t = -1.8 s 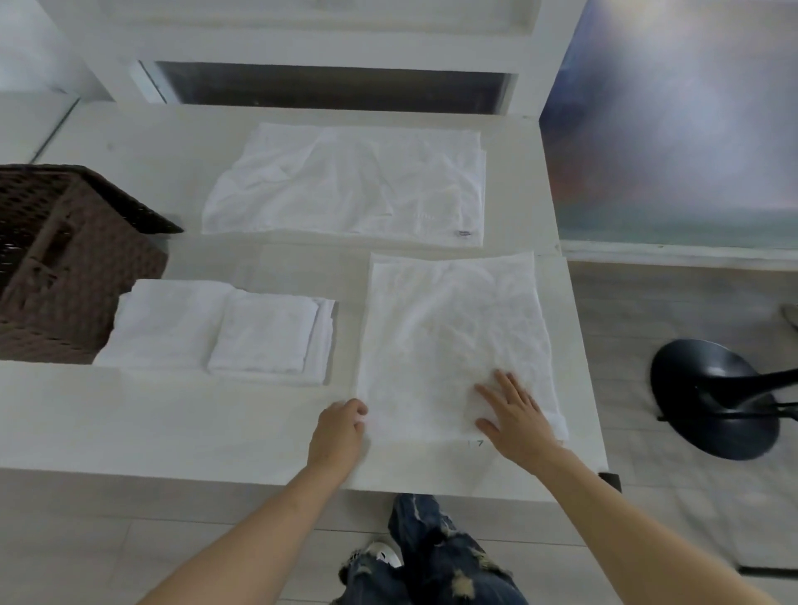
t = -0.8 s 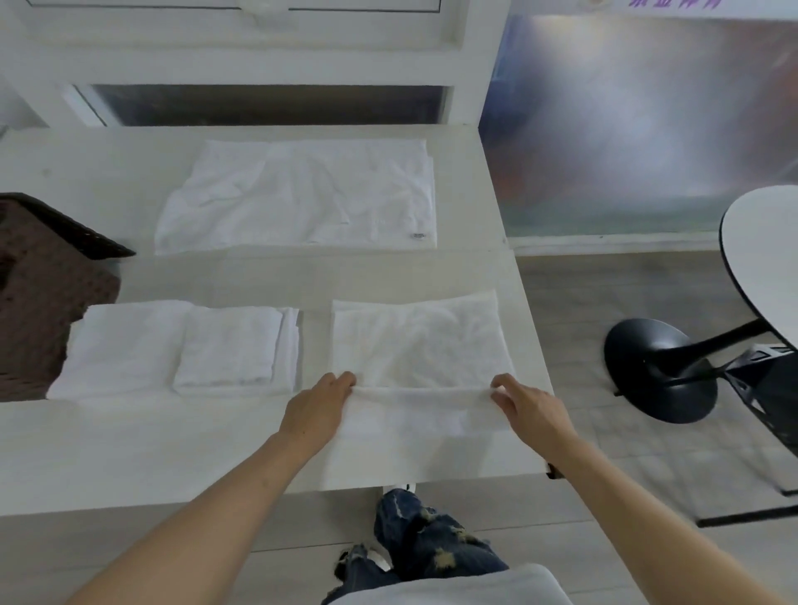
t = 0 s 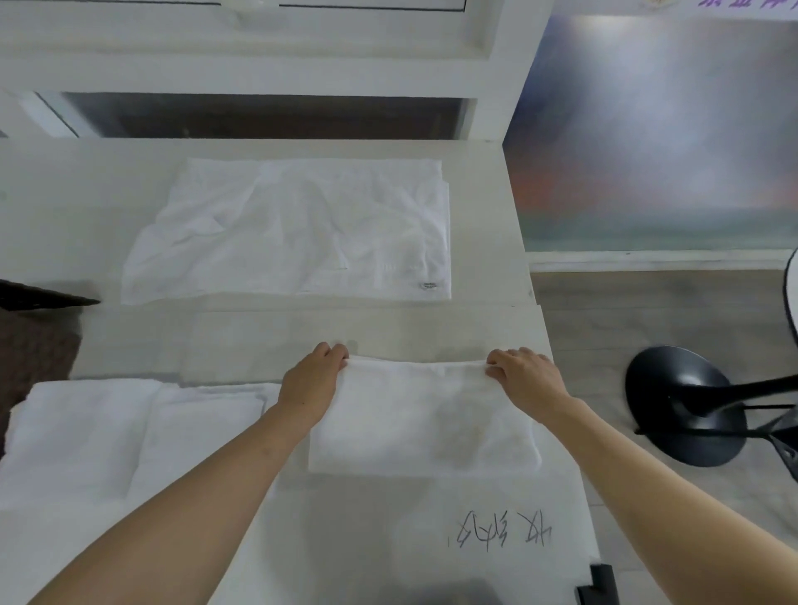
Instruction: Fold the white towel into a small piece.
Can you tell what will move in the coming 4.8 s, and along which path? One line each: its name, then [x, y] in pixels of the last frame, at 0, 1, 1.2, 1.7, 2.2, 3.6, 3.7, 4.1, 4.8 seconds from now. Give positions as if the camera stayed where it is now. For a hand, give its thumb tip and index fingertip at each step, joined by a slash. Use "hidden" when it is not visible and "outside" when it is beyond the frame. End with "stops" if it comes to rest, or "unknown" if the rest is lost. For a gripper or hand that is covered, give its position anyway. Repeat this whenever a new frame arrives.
white towel: [424, 417] [419, 406] [419, 417] [424, 443] [434, 445] [415, 466] [416, 466] [419, 429] [421, 422]
left hand: [339, 358]/[339, 361] [386, 406]/[385, 374] [384, 399]/[385, 363] [362, 409]/[337, 380] [405, 377]/[403, 363] [382, 519]/[383, 488] [382, 504]/[383, 476] [373, 408]/[357, 435] [398, 421]/[399, 395]
right hand: [491, 364]/[494, 364] [442, 385]/[428, 366] [445, 392]/[436, 373] [431, 393]/[425, 363] [428, 366]/[438, 354] [474, 472]/[488, 482] [475, 466]/[487, 479] [468, 398]/[472, 410] [452, 402]/[452, 386]

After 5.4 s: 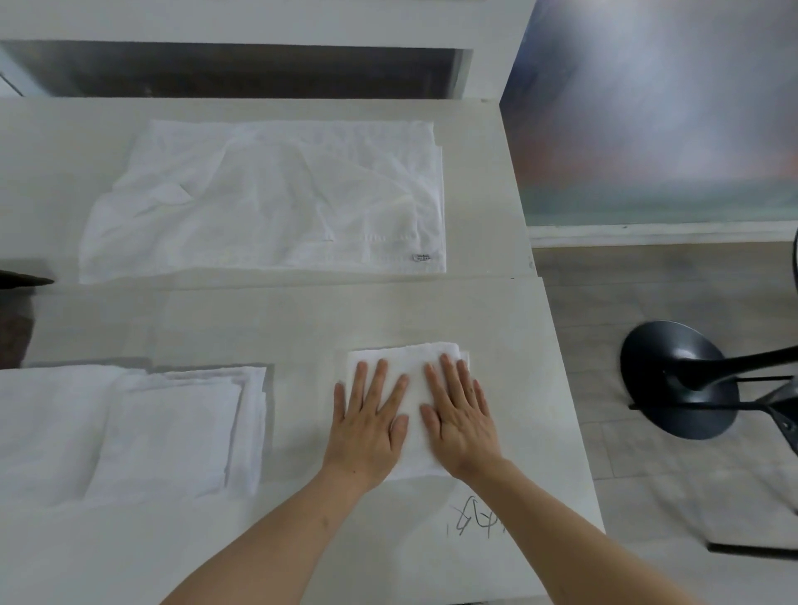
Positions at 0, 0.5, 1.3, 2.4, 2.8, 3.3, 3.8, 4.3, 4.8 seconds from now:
white towel: [413, 405] [409, 407] [248, 364] [11, 449] [2, 422] stops
left hand: [399, 415]/[398, 375] [371, 421]/[352, 383] [144, 401]/[118, 357] outside [4, 490]/outside outside [57, 402]/[58, 365] [226, 300]/[227, 275] [313, 254]/[314, 231]
right hand: [427, 404]/[435, 363] [440, 414]/[450, 381] [286, 366]/[278, 317] outside [44, 430]/[45, 383] [46, 430]/[51, 384] [142, 354]/[148, 338] [318, 272]/[321, 265] [405, 235]/[405, 224]

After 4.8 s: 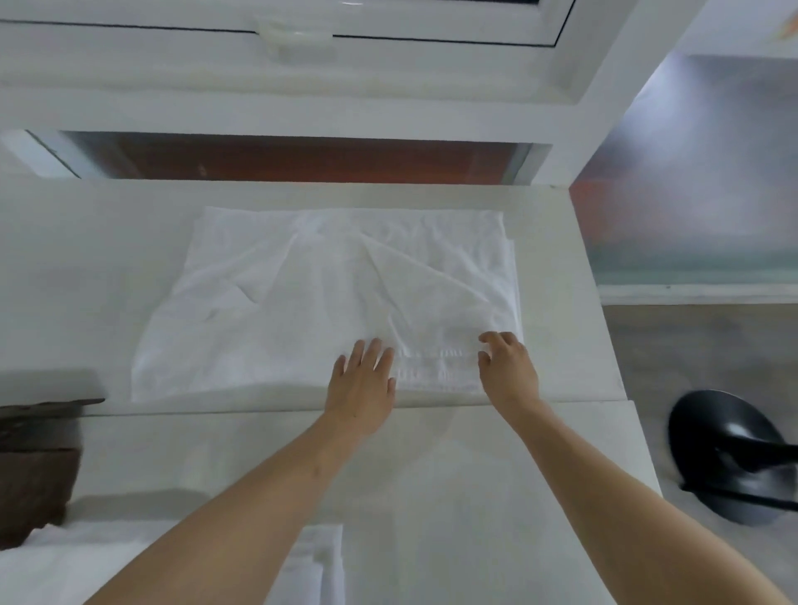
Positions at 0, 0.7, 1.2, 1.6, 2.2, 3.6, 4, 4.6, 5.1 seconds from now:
white towel: [339, 302] [346, 312] [273, 548] outside outside outside outside outside outside
left hand: [389, 378]/[387, 347] [435, 394]/[429, 360] [404, 550]/[402, 540] outside unknown
right hand: [487, 355]/[484, 338] [470, 376]/[467, 372] [426, 598]/[432, 580] outside unknown

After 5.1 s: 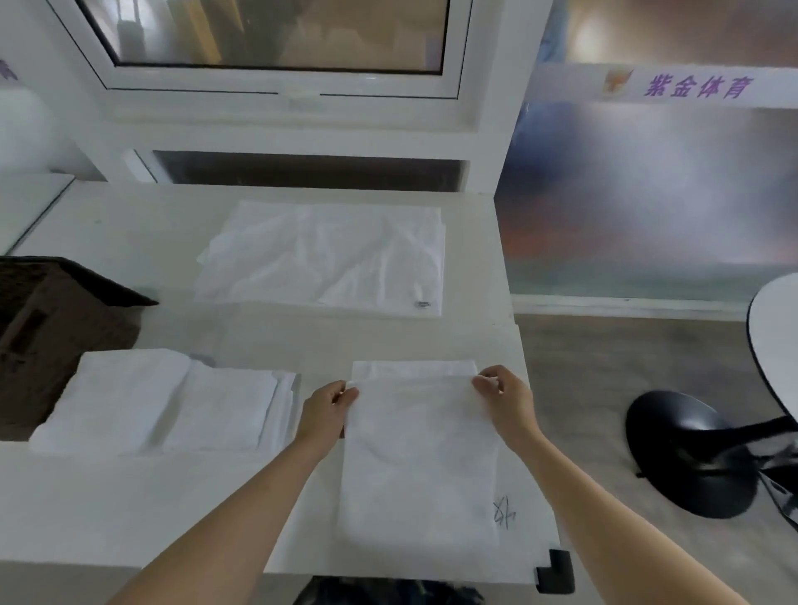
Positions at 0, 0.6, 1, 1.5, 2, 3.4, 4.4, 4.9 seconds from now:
white towel: [419, 457] [416, 433] [416, 431] [416, 431] [417, 436] [417, 446] [421, 452] [423, 434]
left hand: [353, 391]/[342, 411] [355, 363]/[346, 377] [353, 354]/[353, 366] [366, 386]/[366, 372] [374, 492]/[375, 481] [353, 397]/[355, 383] [398, 424]/[370, 418] [413, 408]/[418, 397]
right hand: [478, 381]/[480, 387] [466, 355]/[466, 361] [464, 350]/[467, 359] [457, 382]/[459, 369] [461, 480]/[459, 472] [475, 410]/[479, 396] [450, 451]/[449, 439] [441, 394]/[436, 404]

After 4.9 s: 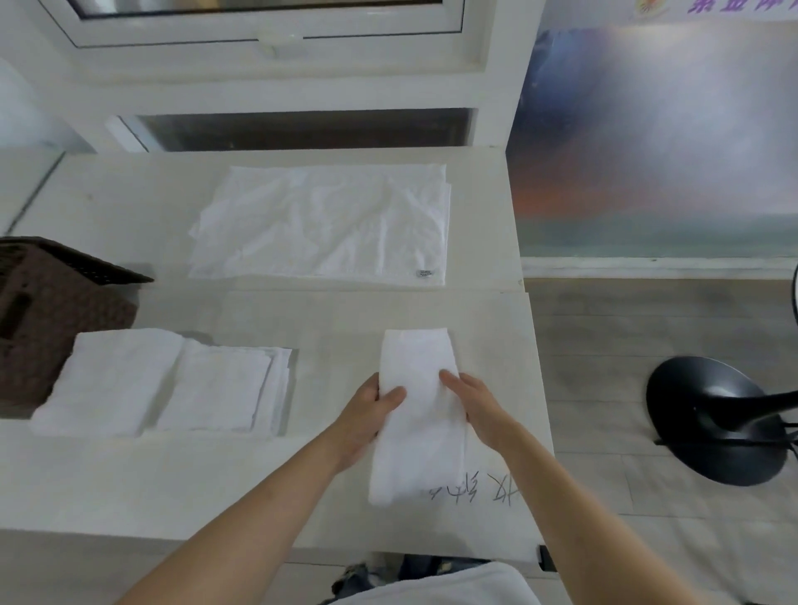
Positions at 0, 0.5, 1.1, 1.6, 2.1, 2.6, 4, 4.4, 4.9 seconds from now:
white towel: [419, 414] [414, 335] [411, 394] [421, 391] [417, 390] [417, 390] [192, 384] [199, 381] [199, 381]
left hand: [405, 389]/[412, 377] [374, 361]/[372, 351] [376, 408]/[375, 414] [399, 402]/[403, 376] [412, 400]/[400, 366] [410, 397]/[395, 363] [149, 383]/[145, 355] [169, 381]/[174, 355] [207, 402]/[202, 363]
right hand: [439, 372]/[435, 381] [448, 356]/[449, 341] [445, 397]/[467, 408] [445, 381]/[454, 365] [431, 394]/[430, 362] [429, 393]/[433, 360] [213, 388]/[221, 353] [217, 394]/[235, 358] [215, 412]/[237, 370]

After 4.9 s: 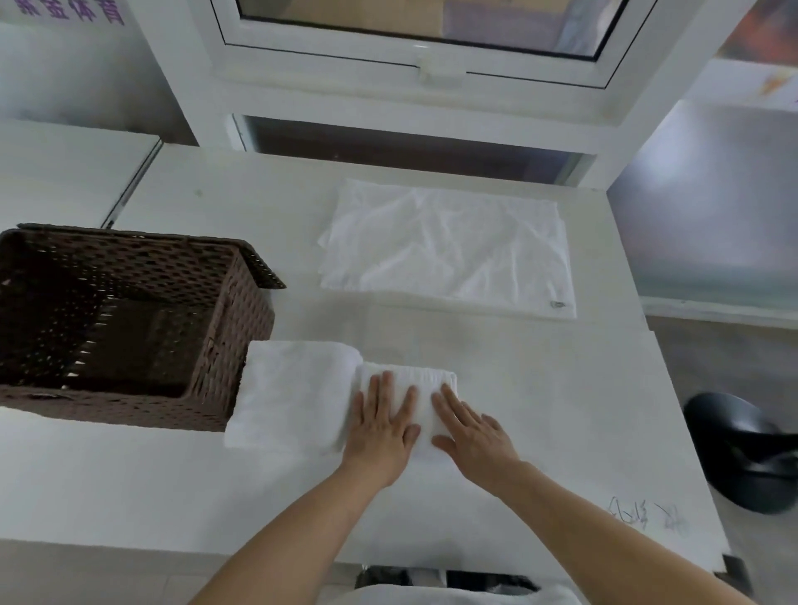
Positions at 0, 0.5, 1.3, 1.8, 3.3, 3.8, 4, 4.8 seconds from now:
white towel: [449, 246] [449, 246] [449, 246] [449, 246] [462, 240] [470, 241] [467, 248] [527, 296]
left hand: [415, 422]/[409, 383] [416, 421]/[411, 382] [462, 356]/[454, 334] [523, 310]/[517, 296] [570, 272]/[564, 262] [576, 284]/[580, 283] [584, 296]/[579, 297] [639, 252]/[647, 263]
right hand: [438, 434]/[439, 391] [439, 432]/[440, 391] [522, 358]/[517, 342] [575, 312]/[570, 306] [584, 268]/[584, 272] [577, 304]/[576, 290] [578, 306]/[579, 302] [610, 368]/[621, 384]

